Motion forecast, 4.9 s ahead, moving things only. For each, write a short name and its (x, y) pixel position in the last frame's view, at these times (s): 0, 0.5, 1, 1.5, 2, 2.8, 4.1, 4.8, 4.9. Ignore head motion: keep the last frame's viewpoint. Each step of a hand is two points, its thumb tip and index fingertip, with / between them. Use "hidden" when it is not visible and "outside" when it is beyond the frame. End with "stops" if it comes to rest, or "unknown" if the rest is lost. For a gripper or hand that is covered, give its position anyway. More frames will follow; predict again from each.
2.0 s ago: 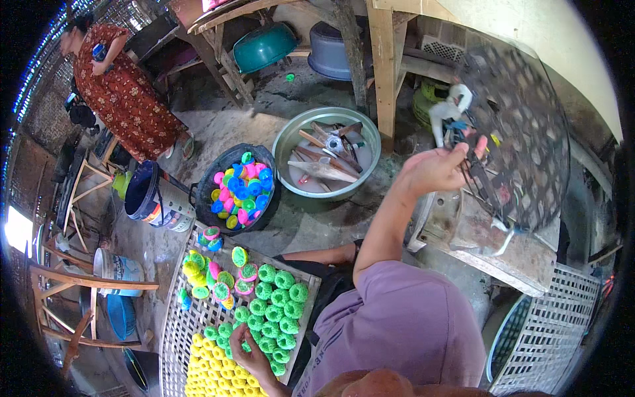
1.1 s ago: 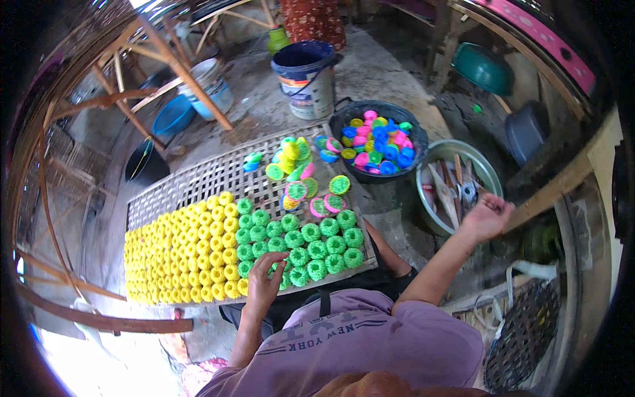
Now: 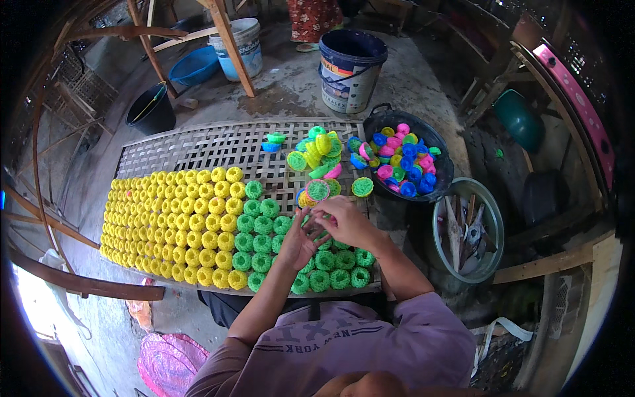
pink plastic mold: (357, 204) (360, 189) (335, 200) (306, 212) (274, 226) (245, 250) (204, 251) (225, 260) (231, 261)
pink plastic mold: (342, 215) (342, 215) (342, 215) (365, 214) (285, 240) (262, 263) (235, 263) (250, 233) (247, 237)
round green cracker: hidden hidden hidden hidden (275, 225) (258, 234) hidden hidden hidden
round green cracker: hidden hidden hidden hidden (282, 243) (258, 264) (229, 260) (239, 236) (241, 232)
left hand: (297, 212)/(312, 207) (333, 214)/(327, 197) (362, 219)/(370, 198) (358, 227)/(357, 206) (256, 229)/(276, 219) (232, 251)/(247, 243) (194, 259)/(209, 247) (214, 259)/(217, 249) (223, 259)/(228, 248)
right hand: (320, 220)/(315, 209) (444, 201)/(444, 204) (439, 217)/(439, 222) (446, 232)/(446, 233) (390, 200)/(391, 194) (268, 223)/(256, 228) (228, 288)/(225, 278) (237, 251)/(239, 244) (235, 260)/(238, 251)

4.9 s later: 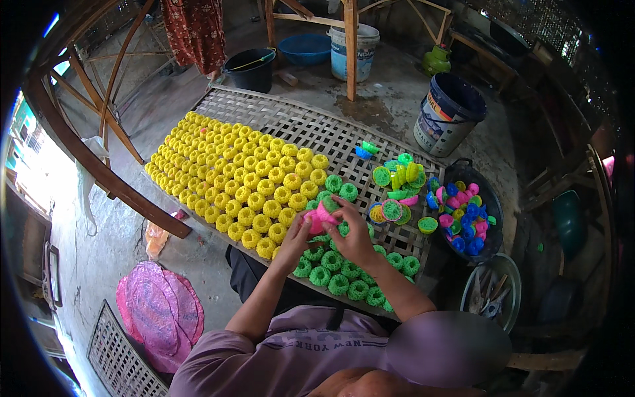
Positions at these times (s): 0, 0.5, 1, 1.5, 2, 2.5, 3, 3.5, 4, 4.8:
pink plastic mold: (314, 223) (310, 220) (323, 229) (292, 220) (280, 212) (280, 212) (281, 228) (273, 230) (275, 230) (317, 224)
blue plastic mold: (363, 153) (363, 153) (363, 153) (363, 153) (358, 147) (293, 208) (296, 229) (283, 225) (285, 227) (322, 224)
green plastic mold: (369, 147) (369, 147) (369, 147) (369, 147) (341, 164) (297, 191) (308, 216) (296, 207) (299, 211) (452, 202)
round green cracker: (331, 203) (332, 216) (333, 228) (347, 168) (336, 167) stops
round green cracker: hidden hidden hidden hidden hidden hidden (309, 222) (370, 167) (351, 178) (356, 174)
round green cracker: hidden hidden hidden hidden hidden hidden hidden (286, 222) (288, 223) (423, 226)
left hand: (308, 218)/(313, 211) (313, 218)/(310, 205) (331, 236)/(323, 208) (281, 208)/(289, 205) (268, 204)/(279, 201) (276, 202)/(285, 196) (288, 227)/(289, 212) (266, 220)/(280, 211) (269, 220)/(280, 210) (317, 218)/(321, 209)
right hand: (327, 223)/(333, 217) (334, 224)/(335, 222) (341, 213)/(328, 220) (347, 165)/(358, 155) (361, 150)/(361, 137) (293, 219)/(290, 194) (320, 223)/(317, 214) (367, 164)/(363, 162) (350, 182)/(357, 176) (449, 206)/(457, 196)

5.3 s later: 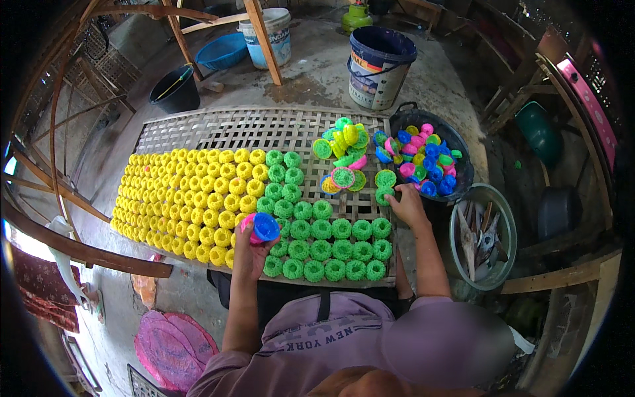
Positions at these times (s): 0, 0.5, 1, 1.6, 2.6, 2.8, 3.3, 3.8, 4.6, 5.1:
pink plastic mold: (252, 229) (239, 234) (237, 237) (265, 227) (252, 228) (251, 228) (249, 229) (231, 233) (242, 236) (244, 234)
blue plastic mold: (265, 227) (253, 232) (246, 233) (270, 221) (263, 225) (262, 225) (261, 226) (242, 231) (251, 235) (250, 231)
pink plastic mold: (342, 178) (342, 178) (342, 178) (342, 178) (342, 178) (342, 178) (342, 178) (342, 178) (287, 209) (275, 242)
yellow plastic mold: (356, 181) (356, 181) (356, 181) (356, 181) (356, 181) (356, 181) (356, 181) (356, 181) (277, 210) (264, 227)
blue plastic mold: (328, 185) (328, 188) (328, 191) (285, 221) (276, 222) (273, 222) (271, 224) (253, 227) (263, 231) (264, 224)
round yellow cracker: (331, 186) hidden hidden (291, 221) (285, 221) (281, 221) (285, 221) (314, 178) (306, 183) (298, 189)
round green cracker: (385, 196) (309, 192) hidden hidden hidden hidden hidden hidden hidden hidden
round green cracker: hidden hidden hidden hidden hidden hidden hidden (288, 233) (278, 240) (270, 246)
left hand: (246, 223)/(255, 215) (233, 229)/(244, 221) (227, 230)/(240, 223) (266, 221)/(272, 215) (276, 229)/(248, 214) (277, 230)/(247, 213) (271, 229)/(249, 214) (242, 228)/(229, 218) (243, 232)/(247, 224) (251, 234)/(254, 223)
right hand: (391, 195)/(398, 187) (315, 192)/(316, 178) (334, 201)/(322, 184) (281, 240)/(273, 212) (284, 217)/(279, 216) (284, 215)/(279, 217) (289, 216)/(286, 212) (313, 176)/(319, 163) (283, 225)/(280, 199) (274, 262)/(262, 232)

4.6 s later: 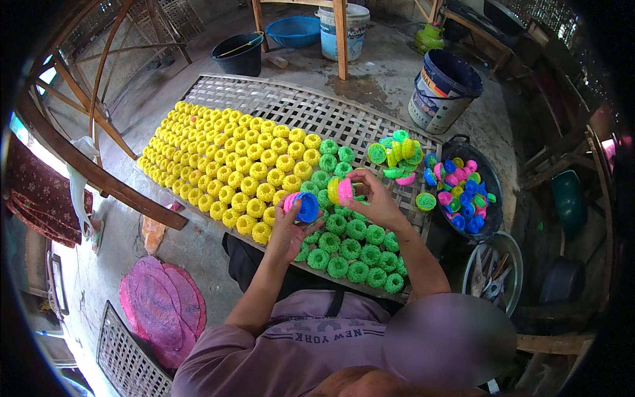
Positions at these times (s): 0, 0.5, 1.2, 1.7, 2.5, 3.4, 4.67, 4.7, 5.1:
pink plastic mold: (292, 205) (297, 204) (294, 205) (291, 205) (283, 200) (279, 202) (273, 200) stops
blue plastic mold: (304, 207) (305, 202) (303, 203) (301, 204) hidden hidden (282, 197) (284, 197) (286, 201)
pink plastic mold: (345, 192) (329, 221) (317, 239) (315, 236) (309, 224) (311, 221) (311, 218) stops
yellow plastic mold: (334, 191) (319, 203) (316, 205) (315, 206) (303, 196) stops
blue plastic mold: (308, 207) (311, 201) (308, 203) (305, 204) hidden hidden (285, 197) (287, 197) (289, 201)
round green cracker: hidden hidden (317, 204) (336, 204) (377, 212) hidden hidden hidden hidden
round green cracker: (336, 219) (333, 221) (317, 238) (315, 236) (309, 224) (311, 221) (315, 219) (316, 219) (320, 220)
left hand: (297, 202)/(299, 195) (306, 206)/(308, 196) (300, 204)/(321, 203) (312, 204)/(295, 193) (288, 190)/(297, 189) (287, 193)/(282, 195) (292, 196)/(274, 193) (295, 198)/(274, 193) (305, 207)/(265, 194)
right hand: (343, 206)/(345, 180) (328, 239)/(325, 206) (321, 242)/(320, 216) (349, 201)/(342, 197) (380, 210)/(383, 204) (327, 220)/(325, 212) (326, 221)/(321, 221) stops

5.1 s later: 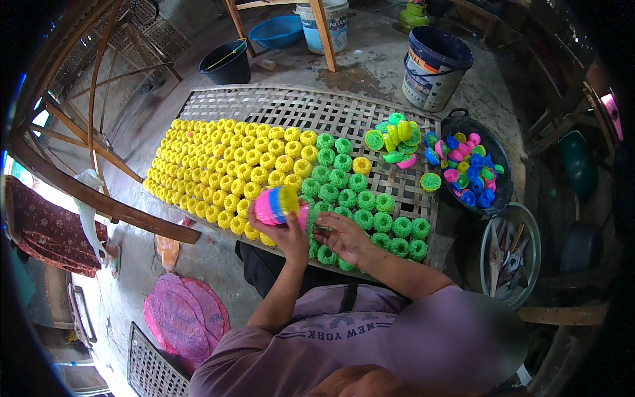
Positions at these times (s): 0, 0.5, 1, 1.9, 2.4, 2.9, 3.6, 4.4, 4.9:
pink plastic mold: (263, 208) (293, 208) (289, 203) (295, 205) (255, 200) (256, 197) (261, 198) (498, 196) (502, 192)
blue plastic mold: (276, 205) (312, 206) (297, 200) (311, 204) (269, 197) (270, 194) (275, 197) hidden hidden
pink plastic mold: (304, 217) (311, 213) (318, 209) (326, 205) (284, 194) (284, 192) (289, 195) (506, 208) (505, 190)
yellow plastic mold: (289, 200) (323, 205) (308, 197) (320, 205) (278, 195) (279, 193) (284, 196) (502, 201) hidden
blue plastic mold: (279, 204) (317, 206) (301, 199) (315, 205) (273, 196) (273, 194) (279, 196) hidden hidden
round green cracker: (312, 219) (319, 210) (326, 201) (341, 191) (378, 178) hidden hidden hidden hidden
left hand: (294, 208)/(255, 201) (329, 220)/(270, 205) (298, 200)/(288, 191) (327, 217)/(288, 190) (290, 206)/(244, 188) (291, 205)/(245, 186) (295, 206)/(254, 186) (367, 198)/(361, 178) (380, 215)/(378, 208)
right hand: (321, 217)/(316, 217) (325, 211)/(318, 214) (329, 212)/(329, 199) (343, 192)/(341, 184) (380, 174)/(388, 163) (383, 172)/(382, 169) (366, 180)/(370, 174) (510, 204)/(500, 197) (519, 201)/(506, 192)

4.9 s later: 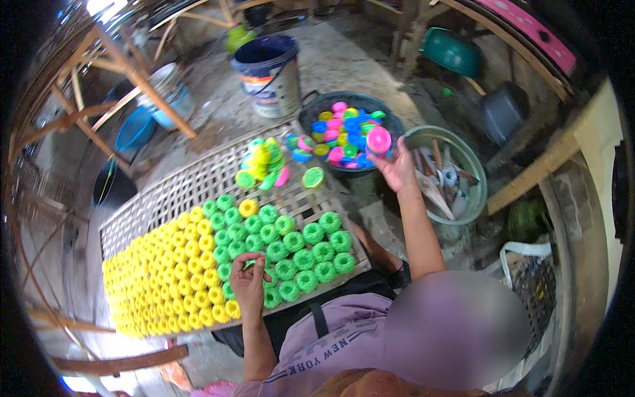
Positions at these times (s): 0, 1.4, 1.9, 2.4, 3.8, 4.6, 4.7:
yellow plastic mold: (313, 178) (261, 264) (259, 263) (250, 262) (262, 261) (263, 258) (262, 265)
pink plastic mold: (282, 177) (282, 177) (282, 177) (282, 177) (298, 180) (258, 222) (246, 257)
green plastic mold: (269, 181) (269, 181) (269, 181) (269, 181) (279, 192) (236, 212) (236, 212)
round green cracker: (313, 178) (266, 261) (271, 255) (303, 221) hidden hidden hidden
left hand: (260, 263)/(255, 258) (232, 274)/(235, 254) (238, 271)/(232, 251) (231, 265)/(222, 250) (219, 264)/(232, 250) stops
right hand: (400, 138)/(384, 139) (254, 257)/(251, 254) (258, 251)/(252, 249) (282, 227)/(279, 214) (286, 173)/(283, 179) (245, 239)/(237, 224) (241, 270)/(227, 258)

